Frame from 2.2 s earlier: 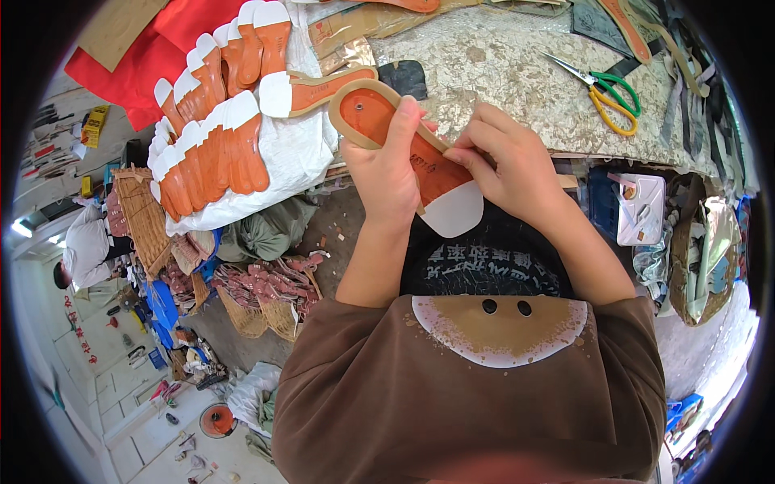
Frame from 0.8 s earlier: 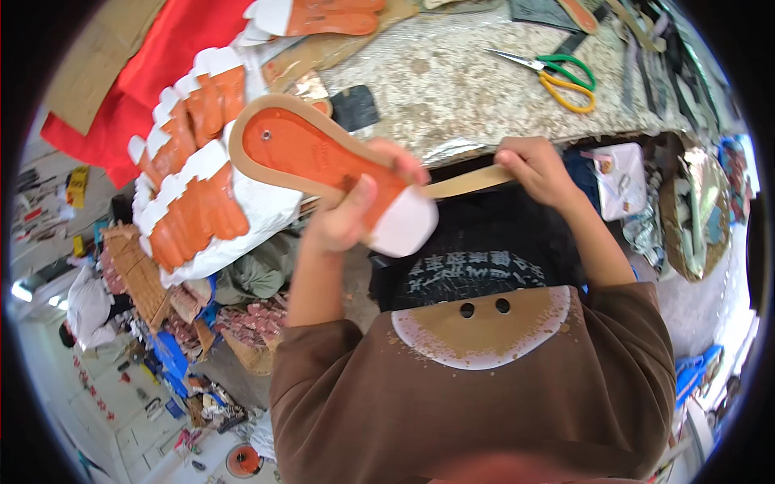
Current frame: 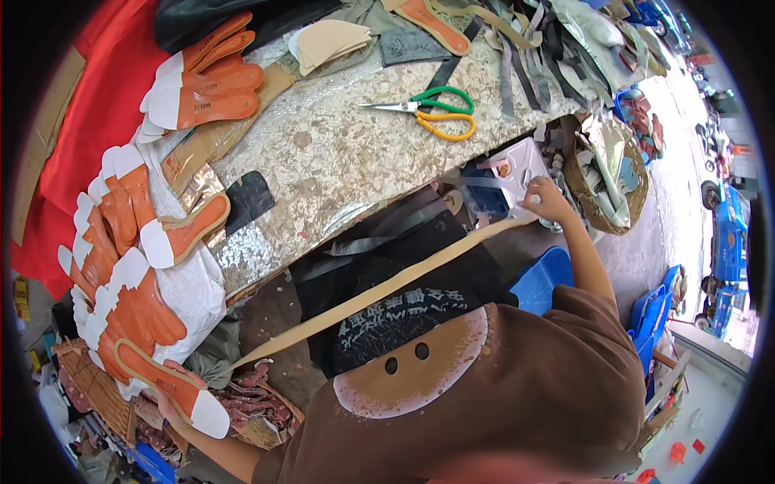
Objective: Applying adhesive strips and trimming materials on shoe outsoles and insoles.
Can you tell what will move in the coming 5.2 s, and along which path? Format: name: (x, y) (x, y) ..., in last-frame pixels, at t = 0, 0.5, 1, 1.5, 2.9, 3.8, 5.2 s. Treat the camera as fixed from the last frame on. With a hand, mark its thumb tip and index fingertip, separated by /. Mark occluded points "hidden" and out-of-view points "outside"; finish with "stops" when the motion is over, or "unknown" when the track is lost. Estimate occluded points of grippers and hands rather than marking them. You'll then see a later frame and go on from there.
tan-edged orange insole: (172, 387) (188, 324) (198, 332) (211, 324) (277, 358) (215, 331) (196, 231)
long tan edging strip: (387, 287) (357, 307) (343, 316) (352, 313) (335, 314) (356, 290) (356, 290)
green and yellow scissors: (426, 111) (431, 104) (285, 251) (280, 271) (344, 301) (401, 159) (401, 120)
left hand: (155, 385)/(168, 361) (175, 305)/(191, 291) (200, 295)/(217, 279) (214, 288)/(234, 268) (269, 299)/(257, 287) (229, 302)/(220, 293) (219, 212)/(202, 222)
right hand: (522, 197)/(529, 197) (462, 114)/(447, 93) (293, 278)/(269, 233) (287, 274)/(265, 246) (339, 338)/(324, 286) (406, 179)/(387, 145) (356, 220)/(365, 223)

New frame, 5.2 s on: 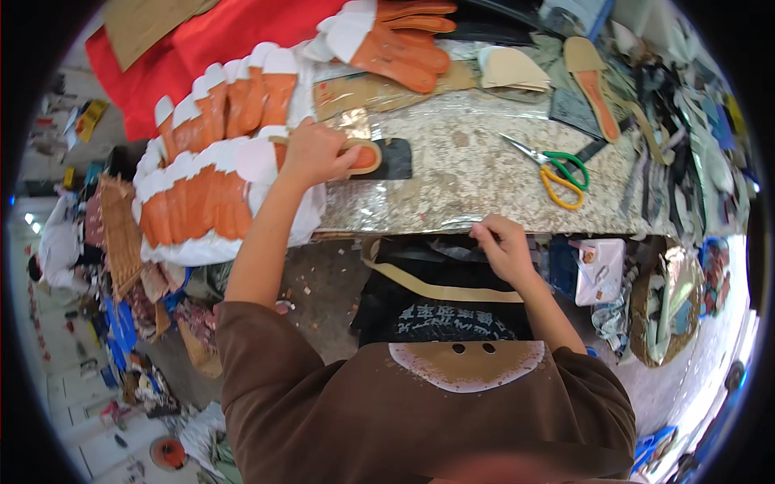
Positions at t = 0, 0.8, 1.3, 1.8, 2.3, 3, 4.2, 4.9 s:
tan-edged orange insole: (333, 155) (322, 154) (319, 157) (316, 155) (319, 153) (305, 162) (384, 196) (388, 203)
beige toe cover piece: (515, 69) (504, 69) (508, 69) (519, 71) (514, 69) (434, 121) (320, 205) (349, 223)
left hand: (359, 153)/(336, 152) (357, 159)/(342, 145) (340, 178)/(339, 146) (338, 178)/(339, 149) (340, 185)/(339, 151) (420, 190)/(414, 154) (311, 195)/(342, 169) (320, 197)/(357, 163)
right hand: (475, 229)/(479, 237) (517, 74)/(530, 62) (518, 74)/(530, 56) (426, 79)/(430, 65) (518, 69)/(529, 58) (460, 107)/(460, 104) (416, 242)/(433, 209) (424, 251)/(442, 220)

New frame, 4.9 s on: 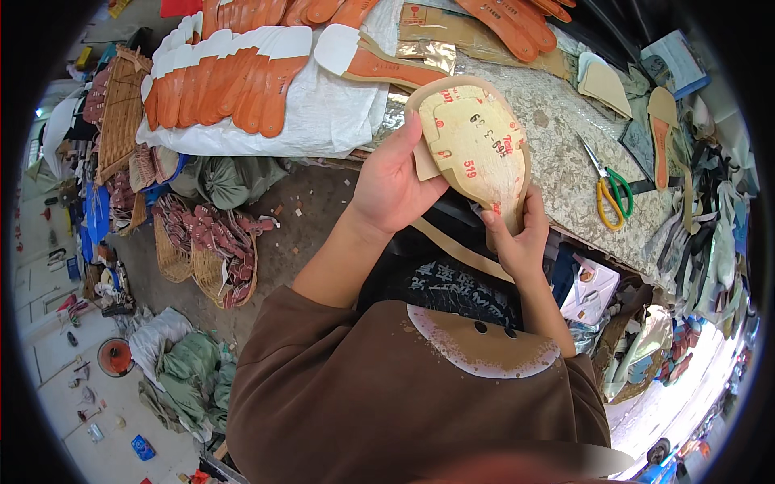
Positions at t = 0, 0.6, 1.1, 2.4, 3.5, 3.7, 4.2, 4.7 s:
tan-edged orange insole: (475, 148) (459, 153) (464, 154) (659, 129) stops
beige toe cover piece: (424, 151) (408, 165) (412, 167) (660, 96) stops
beige toe cover piece: hidden hidden hidden hidden hidden hidden (553, 111) (537, 75)
stack of beige toe cover pieces: (604, 86) (604, 86) (604, 86) (609, 83) (567, 115) (558, 112) stops
left hand: (409, 109)/(457, 93) (391, 117)/(451, 100) unknown
right hand: (482, 211)/(505, 187) (471, 217)/(500, 195) (478, 221)/(505, 199) (580, 77)/(588, 70) (581, 101)/(583, 99) (571, 101)/(576, 97) (571, 100)/(568, 97) (595, 131)/(600, 129)

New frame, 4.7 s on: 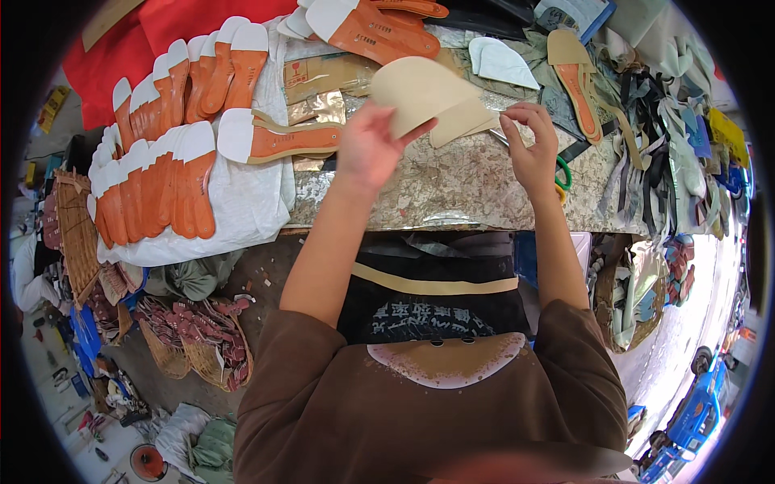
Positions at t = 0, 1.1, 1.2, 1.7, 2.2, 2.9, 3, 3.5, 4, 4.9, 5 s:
tan-edged orange insole: (279, 138) (314, 134) (335, 214) (391, 202) (390, 205) (386, 205) (383, 200) (394, 206) (400, 196) (562, 71) (592, 80)
beige toe cover piece: (421, 92) (289, 198) (297, 169) (328, 210) (337, 212) (336, 233) (333, 228) (345, 232) (359, 202) (336, 197) (347, 202)
left hand: (387, 106)/(404, 88) (257, 212)/(282, 183) (274, 207)/(306, 179) (308, 204)/(347, 167) (313, 207)/(353, 166) (311, 215)/(344, 173) unknown
right hand: (502, 120)/(507, 116) (385, 161)/(380, 154) (397, 244)/(408, 222) (425, 247)/(440, 234) (425, 251)/(441, 235) (419, 257)/(435, 239) (419, 257)/(434, 239) (422, 254)/(439, 241) (426, 241)/(415, 230) (576, 125)/(566, 118) (592, 110)/(596, 103)

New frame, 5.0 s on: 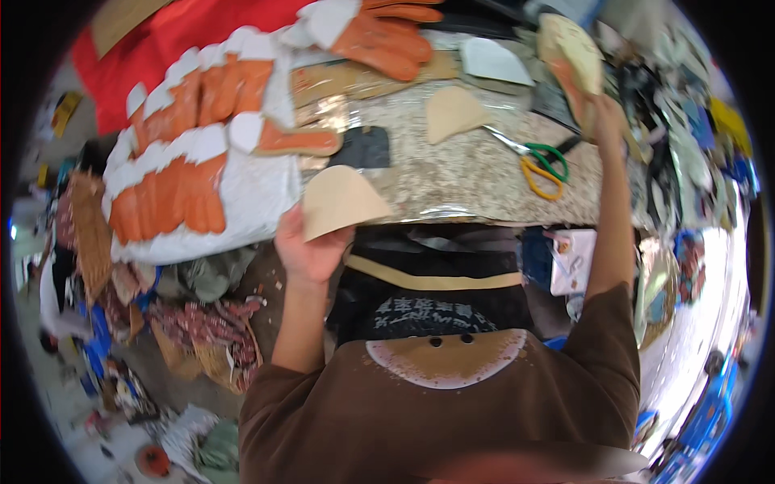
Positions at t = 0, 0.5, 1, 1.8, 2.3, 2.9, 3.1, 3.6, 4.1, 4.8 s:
tan-edged orange insole: (574, 67) (549, 73) stops
tan-edged orange insole: (285, 137) (265, 142) (382, 152) (385, 198) (389, 196) (382, 203) (380, 206) (382, 199) (508, 95) (547, 61)
beige toe cover piece: (341, 201) (303, 208) (312, 192) (333, 208) (327, 199) (333, 214) (336, 222) (330, 216) (474, 70) (546, 42)
left hand: (293, 213)/(317, 188) (288, 224)/(292, 199) (274, 207)/(293, 182) (308, 196)/(339, 162) (305, 199)/(337, 165) (309, 201)/(341, 167) (309, 202)/(340, 168) (283, 210)/(346, 168) (344, 204)/(401, 188) (356, 204)/(389, 204)
right hand: (577, 96)/(581, 89) (295, 156)/(287, 138) (397, 204)/(404, 183) (412, 243)/(432, 218) (413, 244)/(433, 217) (411, 249)/(430, 220) (410, 250)/(430, 222) (407, 251)/(430, 228) (508, 154)/(526, 132) (548, 87)/(569, 69)

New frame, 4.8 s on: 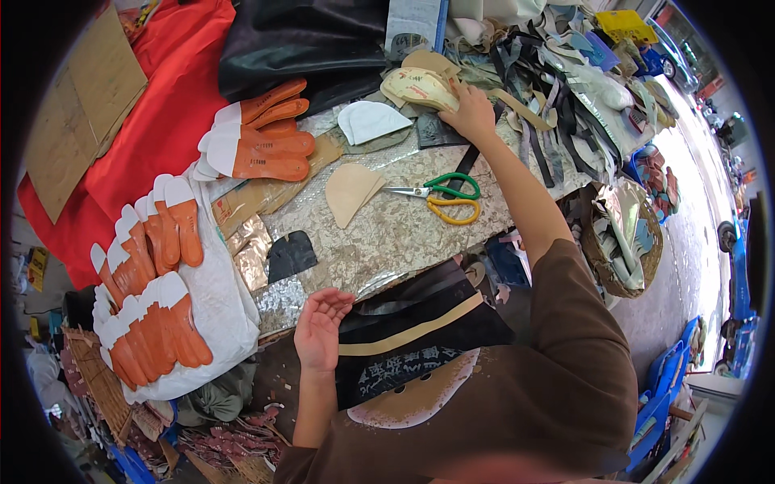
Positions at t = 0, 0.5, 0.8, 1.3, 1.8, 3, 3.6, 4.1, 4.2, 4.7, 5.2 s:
tan-edged orange insole: (430, 90) (469, 78) (450, 90) (467, 84) stops
long tan edging strip: (414, 333) (414, 333) (414, 333) (414, 333) (412, 332) (325, 367) (386, 307) stops
beige toe cover piece: (417, 74) (449, 43) (435, 64) (443, 61) stops
bunch of orange insoles with white tips: (257, 152) (257, 152) (257, 152) (257, 152) (257, 152) (257, 152) (257, 152) (262, 150) (253, 154) (248, 223) (262, 216)
left hand: (304, 302)/(333, 291) (310, 296)/(335, 287) (312, 300)/(335, 290) (325, 298)/(338, 291) (331, 347)/(327, 351) (270, 394)/(272, 392) (245, 206)/(236, 196) (224, 127)/(212, 129) (213, 135)/(203, 135) (192, 211)/(183, 207) (222, 115)/(221, 121)
right hand: (444, 112)/(457, 83) (465, 71)/(464, 80) (446, 97)/(466, 95) (481, 68)/(482, 59) (388, 319)/(377, 305) (365, 362)/(372, 342) (358, 270)/(356, 280) (363, 264)/(361, 274) stops

